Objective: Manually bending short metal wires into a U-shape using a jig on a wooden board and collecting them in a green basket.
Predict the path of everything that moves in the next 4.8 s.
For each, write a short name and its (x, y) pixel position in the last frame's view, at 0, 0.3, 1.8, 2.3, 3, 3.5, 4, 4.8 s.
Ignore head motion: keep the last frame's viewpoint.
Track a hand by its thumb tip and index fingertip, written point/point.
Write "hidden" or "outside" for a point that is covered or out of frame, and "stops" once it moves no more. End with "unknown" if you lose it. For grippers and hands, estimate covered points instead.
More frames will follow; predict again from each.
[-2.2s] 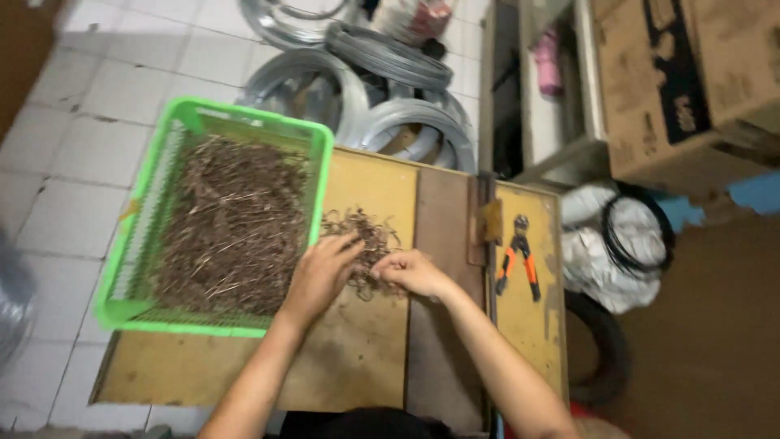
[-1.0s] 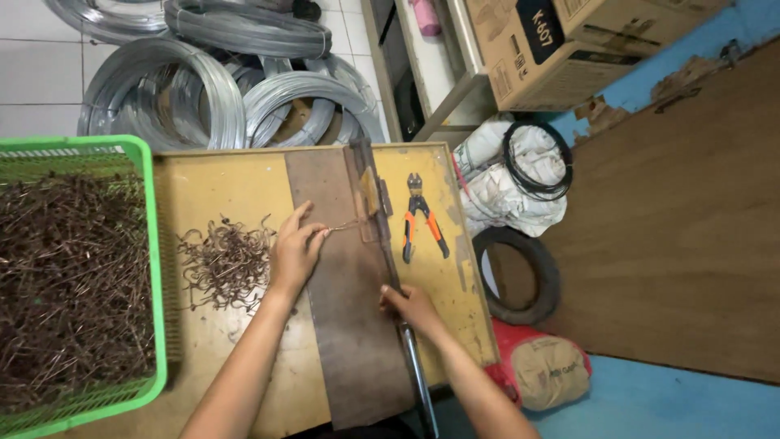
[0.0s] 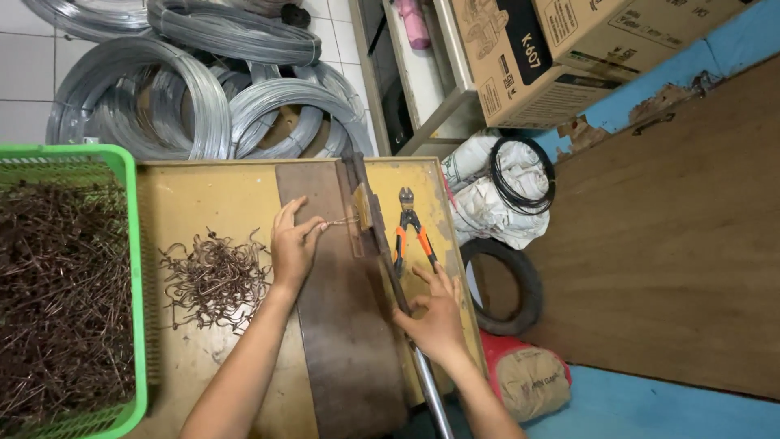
short copper-colored wire piece: (341, 222) (347, 219) (359, 215) stops
left hand: (326, 226)/(326, 224) (334, 224)/(333, 220) (353, 217)/(355, 212) (354, 216)/(354, 211) (355, 213)/(357, 210) stops
right hand: (394, 314)/(406, 317) (397, 314)/(407, 323) (390, 319)/(401, 327) (386, 321)/(400, 321) (378, 303)/(389, 332) (383, 314)/(386, 332) stops

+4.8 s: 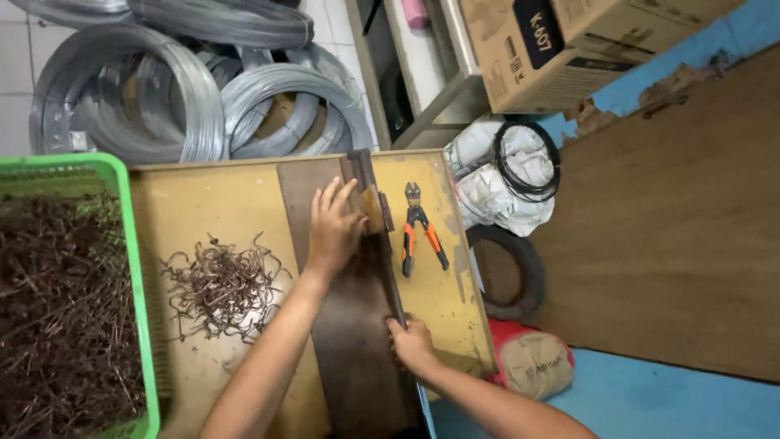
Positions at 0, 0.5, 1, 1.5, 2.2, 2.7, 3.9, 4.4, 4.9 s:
short copper-colored wire piece: (368, 219) (367, 221) (365, 221) (365, 221) (362, 225) (363, 226) (368, 234) stops
metal lever of bending jig: (396, 301) (396, 302) (395, 301) (394, 301) (393, 306) (396, 307) (413, 305) stops
left hand: (365, 220)/(362, 221) (364, 222)/(361, 223) (363, 220)/(363, 217) (363, 221)/(361, 219) (362, 224)/(358, 223) (361, 225)/(358, 223) (361, 233)/(360, 231) (364, 238)/(363, 238) (363, 239)/(362, 238)
right hand: (392, 322)/(394, 341) (391, 321)/(393, 340) (389, 320)/(391, 340) (390, 320)/(390, 340) (387, 324)/(401, 327) (390, 325)/(403, 328) (405, 316)/(417, 318) stops

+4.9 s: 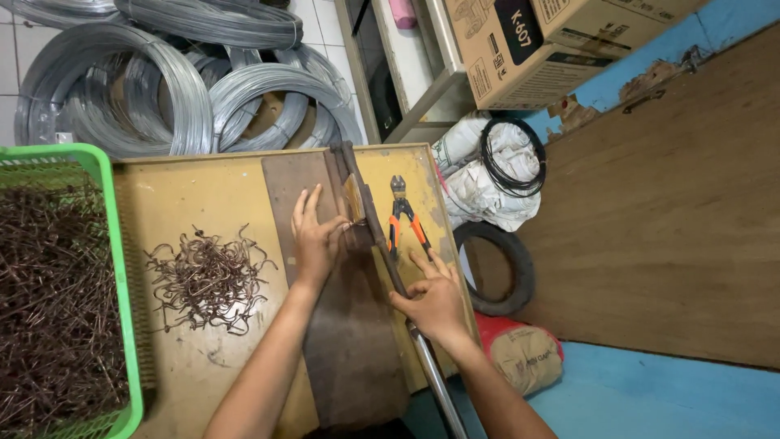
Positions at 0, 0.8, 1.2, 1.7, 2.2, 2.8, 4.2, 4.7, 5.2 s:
short copper-colored wire piece: (356, 223) (360, 228) (349, 246) (324, 268) (323, 270) (230, 240) hidden hidden hidden
metal lever of bending jig: (401, 289) (400, 288) (398, 288) (382, 299) (363, 293) stops
left hand: (350, 225)/(349, 224) (353, 229)/(353, 226) (346, 248)/(342, 246) (315, 271)/(312, 269) (311, 273)/(313, 269) (231, 286)/(226, 278) outside outside outside
right hand: (388, 296)/(400, 301) (388, 296)/(400, 300) (387, 297)/(398, 301) (373, 307)/(384, 306) (351, 276)/(359, 261) (245, 234)/(239, 230) outside outside outside

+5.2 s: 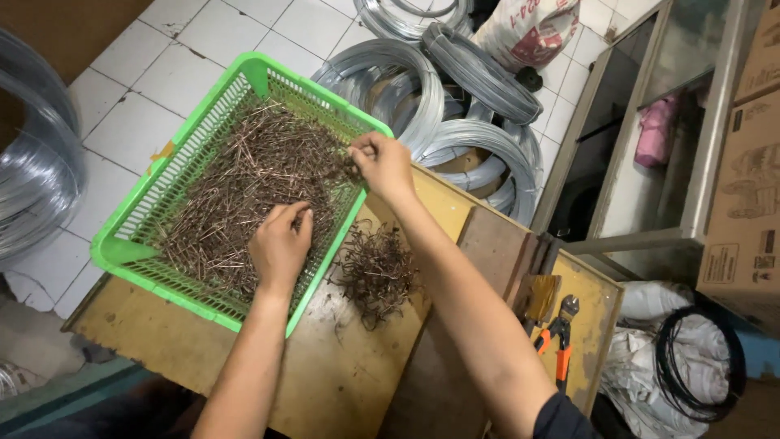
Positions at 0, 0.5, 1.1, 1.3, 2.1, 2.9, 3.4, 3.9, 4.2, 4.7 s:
short copper-colored wire piece: (345, 149) (382, 186) (495, 269) (503, 273) (509, 277) (523, 288) (523, 288) (536, 291) (536, 293) (544, 292)
metal lever of bending jig: (516, 363) (516, 363) (516, 363) (516, 363) (516, 363) (534, 385) (554, 384) (554, 386) (552, 386) (546, 386)
left hand: (308, 215)/(308, 207) (358, 218)/(347, 201) (481, 277)/(490, 269) (496, 278)/(500, 269) (488, 274)/(492, 268) (505, 286)/(506, 281) (506, 286)/(507, 282) (523, 290)/(525, 286) (525, 292)/(528, 289) (539, 291)/(540, 289)
right hand: (352, 153)/(353, 150) (408, 169)/(406, 170) (517, 269)/(512, 267) (520, 275)/(517, 273) (564, 351)/(576, 346) (527, 376)/(535, 386) (546, 378)/(552, 391) (545, 379)/(553, 392) (543, 377)/(548, 391) (537, 380)/(544, 391)

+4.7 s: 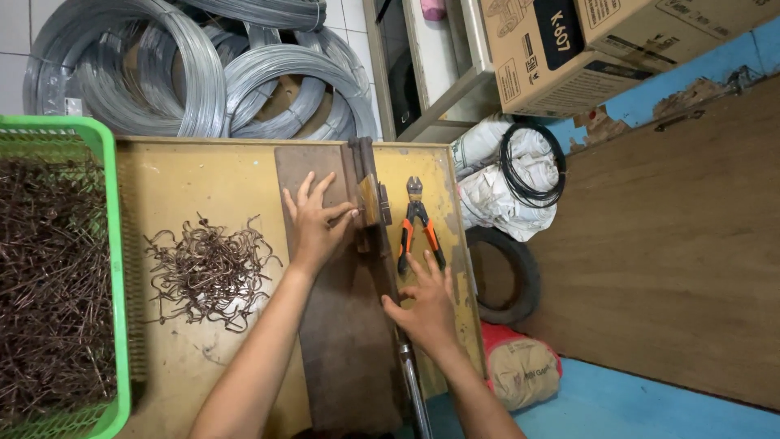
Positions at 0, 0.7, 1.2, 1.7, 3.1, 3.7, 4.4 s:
right hand: (384, 298)/(397, 302) (381, 302)/(394, 301) (380, 295)/(374, 301) (377, 290)/(390, 324) (382, 298)/(383, 322) (384, 297)/(387, 323) (383, 295)/(383, 318)

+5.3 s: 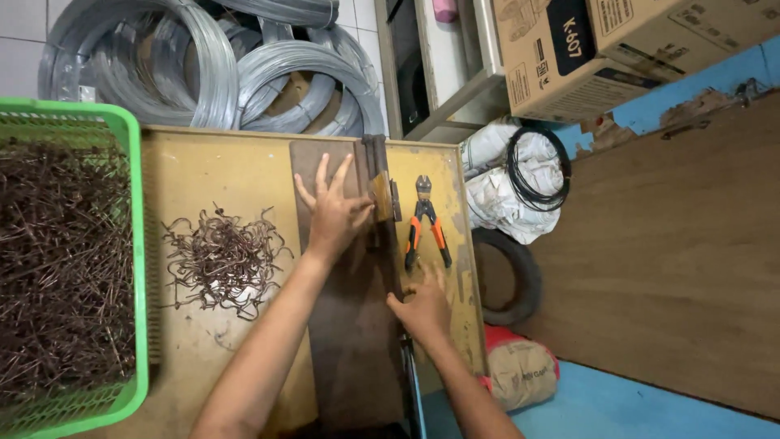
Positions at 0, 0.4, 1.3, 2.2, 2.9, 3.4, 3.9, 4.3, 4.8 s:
short copper-colored wire piece: (374, 205) (372, 204) (373, 207) (369, 222) (376, 226) (346, 247) (335, 247) (325, 244) (257, 215)
metal lever of bending jig: (399, 293) (399, 293) (414, 290) (414, 284) (409, 284) (402, 293) (392, 290) (385, 296) (385, 296)
left hand: (372, 203)/(369, 201) (369, 207)/(367, 204) (371, 208)/(368, 206) (366, 224)/(365, 222) (375, 229)/(375, 224) (342, 250)/(338, 249) (327, 253)/(325, 249) (313, 249)/(313, 244) (254, 256)/(253, 249)
right hand: (391, 295)/(403, 296) (391, 293)/(403, 296) (406, 287)/(416, 291) (406, 286)/(415, 290) (401, 288)/(411, 293) (392, 293)/(405, 294) (382, 293)/(397, 295) (333, 246)/(336, 229) (267, 221)/(265, 214)

